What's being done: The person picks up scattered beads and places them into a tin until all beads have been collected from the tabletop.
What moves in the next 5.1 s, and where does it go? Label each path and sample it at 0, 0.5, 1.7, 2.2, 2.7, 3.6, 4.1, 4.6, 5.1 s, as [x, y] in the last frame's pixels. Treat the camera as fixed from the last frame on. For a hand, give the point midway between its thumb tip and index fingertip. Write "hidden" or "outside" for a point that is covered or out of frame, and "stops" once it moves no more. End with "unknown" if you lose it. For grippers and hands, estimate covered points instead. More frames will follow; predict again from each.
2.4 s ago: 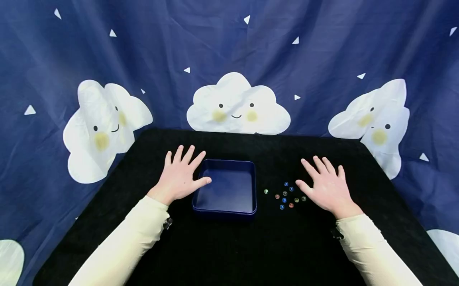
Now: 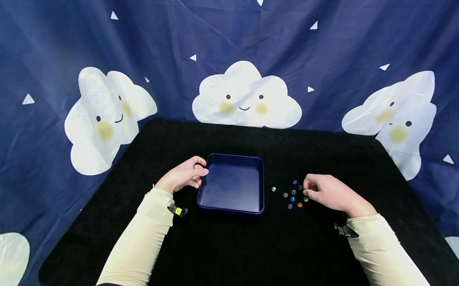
green glass marble: [305, 191] [269, 190] [231, 171] stops
light green glass marble: [273, 189] [273, 189] [273, 189] [273, 189] [271, 190] [264, 193] [261, 197] [229, 173] [229, 173]
right hand: [305, 193] [269, 191] [287, 192] [275, 191] [277, 193] [264, 194] [260, 198] [264, 196] [285, 194]

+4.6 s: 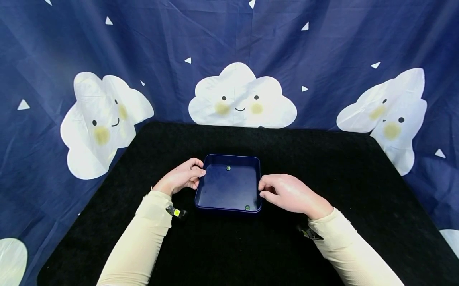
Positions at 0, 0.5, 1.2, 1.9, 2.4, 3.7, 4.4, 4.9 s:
orange glass marble: [282, 193] [282, 193] [282, 193] [282, 194] [273, 188] [229, 174] stops
right hand: [260, 194] [281, 193] [285, 194] [282, 195] [273, 188] [270, 194] [284, 197] [288, 206]

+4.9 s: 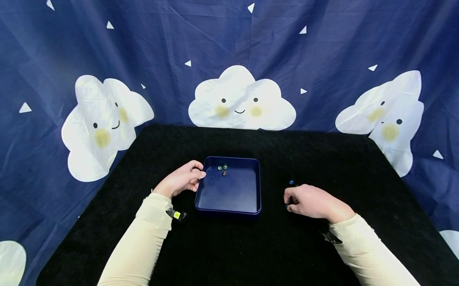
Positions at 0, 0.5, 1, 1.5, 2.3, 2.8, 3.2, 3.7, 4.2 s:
blue glass marble: [288, 206] [284, 202] [272, 196] [258, 195] [214, 173] stops
right hand: [287, 207] [285, 204] [272, 198] [258, 196] [281, 195] [295, 203] [296, 205] [293, 203] [284, 196]

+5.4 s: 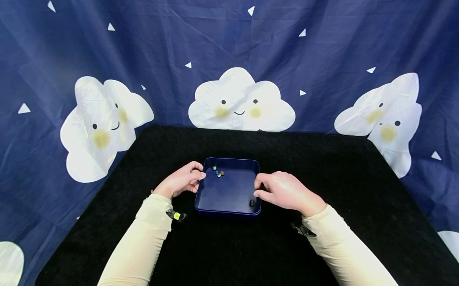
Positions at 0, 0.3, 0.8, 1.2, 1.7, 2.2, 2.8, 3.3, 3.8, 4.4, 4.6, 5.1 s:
blue glass marble: hidden hidden hidden hidden hidden [291, 200] [275, 191] [262, 191] [213, 177] stops
right hand: [256, 193] [261, 192] [273, 192] [282, 195] [286, 200] [292, 203] [274, 193] [260, 194] [264, 195] [288, 197] [294, 196] [292, 196]

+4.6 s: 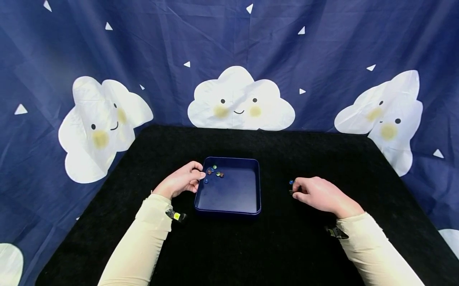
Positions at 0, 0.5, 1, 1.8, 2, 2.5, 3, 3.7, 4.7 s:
amber glass marble: [290, 191] [291, 192] hidden hidden hidden [219, 174] stops
right hand: [294, 195] [292, 195] [283, 194] [263, 194] [260, 195] [263, 195] [281, 197] [297, 191] [280, 192]

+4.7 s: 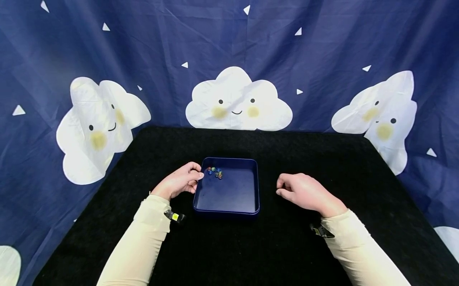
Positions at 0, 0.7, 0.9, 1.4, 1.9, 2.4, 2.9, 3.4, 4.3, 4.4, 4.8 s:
right hand: [278, 192] [256, 197] [257, 197] [271, 197] [288, 194] [301, 198] [296, 199] [282, 195] [260, 196] stops

